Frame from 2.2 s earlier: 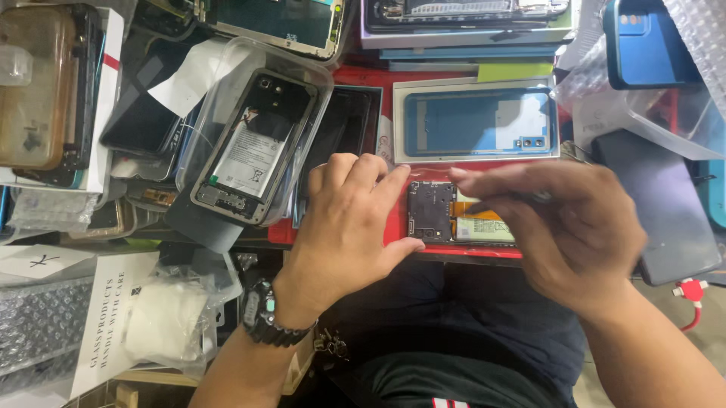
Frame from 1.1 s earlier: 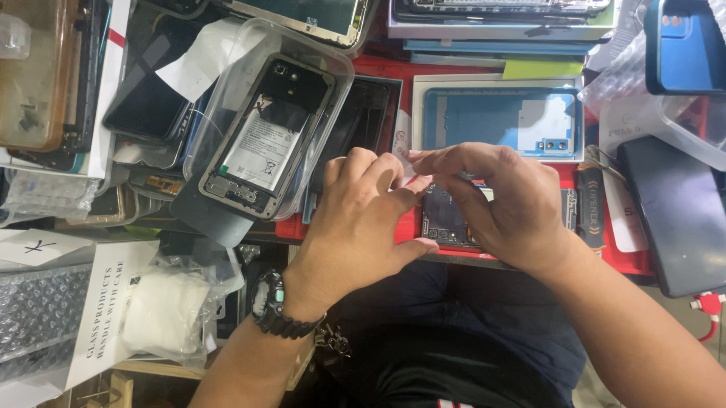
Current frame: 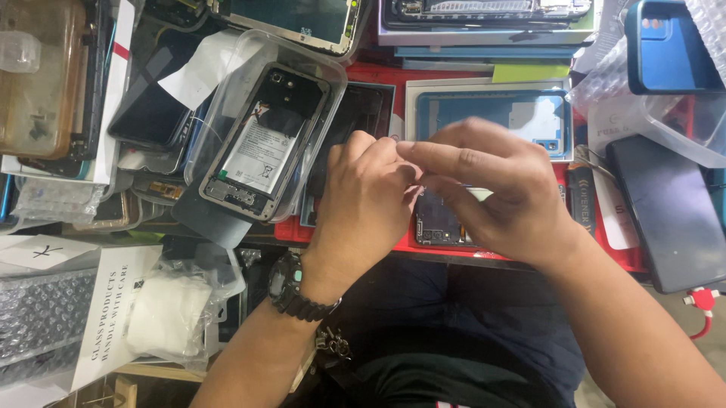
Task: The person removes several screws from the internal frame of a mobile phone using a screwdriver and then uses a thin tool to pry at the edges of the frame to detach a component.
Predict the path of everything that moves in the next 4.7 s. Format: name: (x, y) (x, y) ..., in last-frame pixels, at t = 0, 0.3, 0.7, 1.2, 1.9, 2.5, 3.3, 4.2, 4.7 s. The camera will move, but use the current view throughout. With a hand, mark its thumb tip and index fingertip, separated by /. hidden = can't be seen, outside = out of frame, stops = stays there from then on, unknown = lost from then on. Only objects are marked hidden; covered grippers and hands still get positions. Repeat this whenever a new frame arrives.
thin precision screwdriver: hidden (425, 174) hidden hidden (500, 196) (451, 207) hidden hidden (437, 226)
left hand: (418, 185)/(418, 178) (418, 185)/(415, 178) (419, 188)/(410, 183) (421, 187)/(414, 182) (416, 157)/(414, 145) (426, 254)/(413, 188) (425, 251)/(413, 196) (414, 219)/(410, 211) (407, 217)/(406, 211)
right hand: (431, 187)/(413, 152) (426, 169)/(413, 136) (435, 172)/(410, 152) (456, 175)/(451, 144) (499, 190)/(534, 153) (447, 200)/(464, 171) (422, 231)/(406, 215) (445, 213)/(416, 197) (456, 226)/(469, 212)

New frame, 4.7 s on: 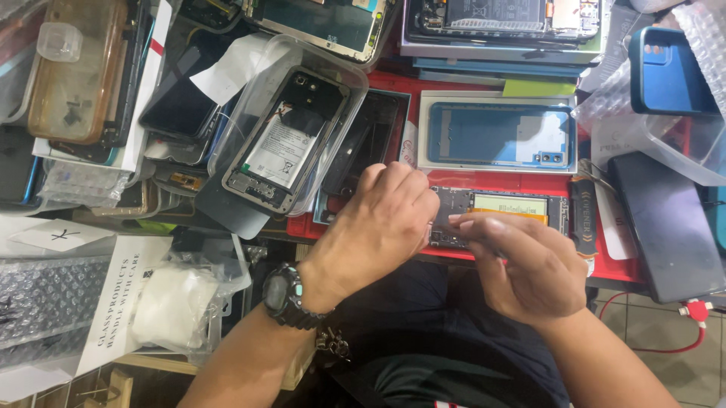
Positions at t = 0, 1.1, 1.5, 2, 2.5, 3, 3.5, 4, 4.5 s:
thin precision screwdriver: (459, 227) hidden hidden hidden hidden (627, 176) (615, 183) stops
left hand: (424, 220)/(425, 214) (425, 239)/(429, 232) (428, 245)/(428, 233) (431, 241)/(431, 235) (431, 243)/(433, 235) (441, 151)/(436, 151) (460, 139)/(468, 112) (437, 248)/(478, 216) (429, 244)/(501, 218)
right hand: (474, 229)/(492, 214) (456, 242)/(437, 220) (438, 259)/(438, 226) (452, 253)/(435, 232) (479, 268)/(468, 256) (613, 231)/(609, 220) (569, 233)/(577, 208) (497, 261)/(520, 206) (499, 261)/(504, 215)

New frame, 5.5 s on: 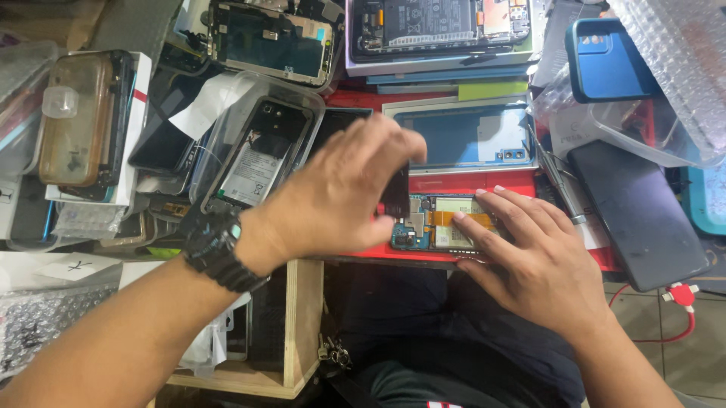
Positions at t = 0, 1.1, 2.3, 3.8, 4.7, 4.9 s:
opened phone with orange flex cable: (458, 224) (450, 228) (445, 254) (448, 288) stops
black plastic motherboard cover: (396, 190) (392, 135) stops
left hand: (382, 203)/(414, 152) (398, 255)/(393, 189) (402, 235)/(379, 177) (428, 264)/(426, 258) (445, 264)/(438, 256) (441, 265)/(435, 266)
right hand: (461, 266)/(456, 216) (463, 268)/(468, 189) (474, 301)/(465, 260) (465, 333)/(458, 288) stops

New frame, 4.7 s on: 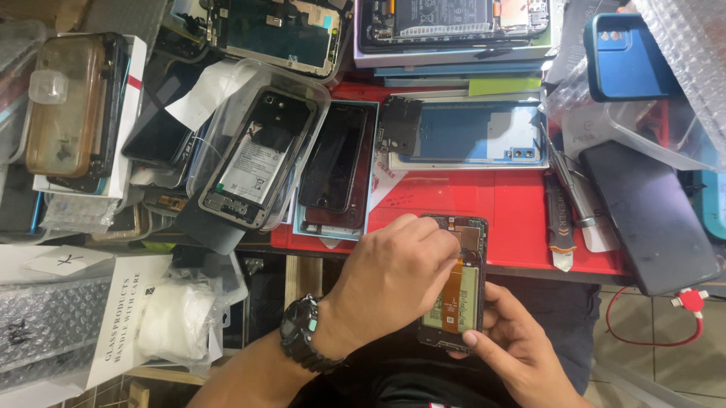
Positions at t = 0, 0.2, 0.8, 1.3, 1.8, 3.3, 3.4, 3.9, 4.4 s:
opened phone with orange flex cable: (453, 283) (453, 283) (453, 283) (453, 280) (455, 281) (436, 247) (434, 243) (455, 226) (480, 192)
left hand: (453, 262)/(446, 254) (449, 263)/(442, 263) (447, 278)/(440, 265) (417, 255)/(415, 230) (448, 281)/(429, 216) (423, 256)/(412, 211) (422, 253)/(409, 202) (450, 232)/(406, 172) (459, 241)/(411, 169)
right hand: (468, 334)/(463, 284) (470, 336)/(465, 284) (475, 328)/(463, 283) (480, 311)/(462, 282) (484, 311)/(463, 286) (454, 340)/(493, 270) (452, 324)/(486, 263) (507, 294)/(497, 249) (558, 259)/(518, 237)

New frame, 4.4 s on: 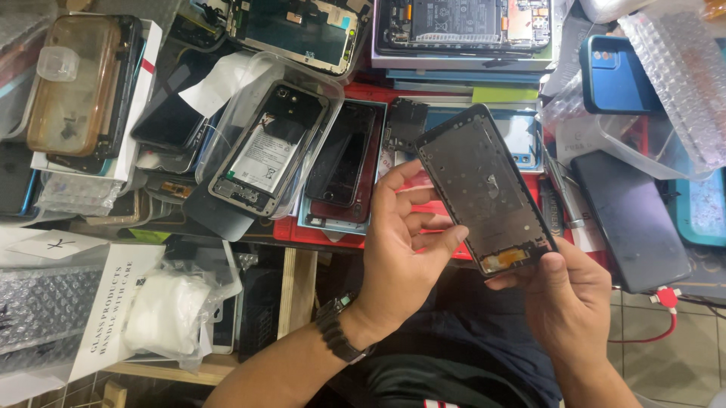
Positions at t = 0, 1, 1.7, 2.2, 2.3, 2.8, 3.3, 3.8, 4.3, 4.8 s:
opened phone with orange flex cable: (485, 192) (443, 219) (454, 223) (456, 222) stops
thin precision screwdriver: (565, 187) (565, 187) (565, 192) (585, 210) (569, 207) (561, 192) (551, 188) (554, 186) (551, 197) (554, 193)
left hand: (466, 236)/(422, 167) (409, 252)/(385, 189) (407, 253)/(386, 183) (502, 269)/(505, 198) (504, 264)/(507, 196) (501, 259)/(506, 196) (504, 262)/(509, 199) (507, 260)/(505, 200) (506, 263)/(508, 199) (500, 247)/(511, 200)
right hand: (555, 255)/(517, 235) (523, 252)/(498, 221) (576, 217)/(589, 227) (575, 205)/(601, 195) (558, 214)/(593, 176) (548, 198)/(600, 167) (524, 192)/(564, 164) (544, 193)/(572, 162) (543, 204)/(562, 174) (547, 189)/(561, 156)

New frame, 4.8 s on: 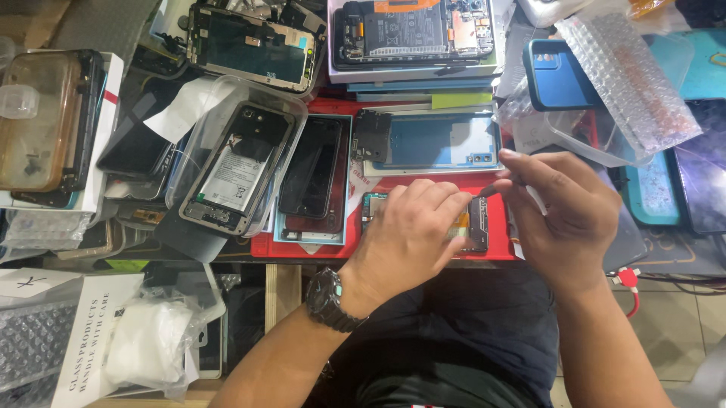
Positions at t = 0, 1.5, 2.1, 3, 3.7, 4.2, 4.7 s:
thin precision screwdriver: (500, 186) (520, 183) (506, 181) (518, 185) (519, 179) (532, 212) (521, 216)
left hand: (464, 243)/(468, 197) (475, 203)/(468, 197) (478, 198)/(469, 186) (478, 193)/(477, 182) (479, 195)/(478, 190) (455, 157)/(444, 160) (437, 146)/(433, 145)
right hand: (499, 184)/(505, 152) (523, 185)/(539, 146) (508, 191)/(507, 159) (529, 183)/(533, 153) (502, 190)/(533, 144) (520, 214)/(578, 179) (509, 215)/(550, 185)

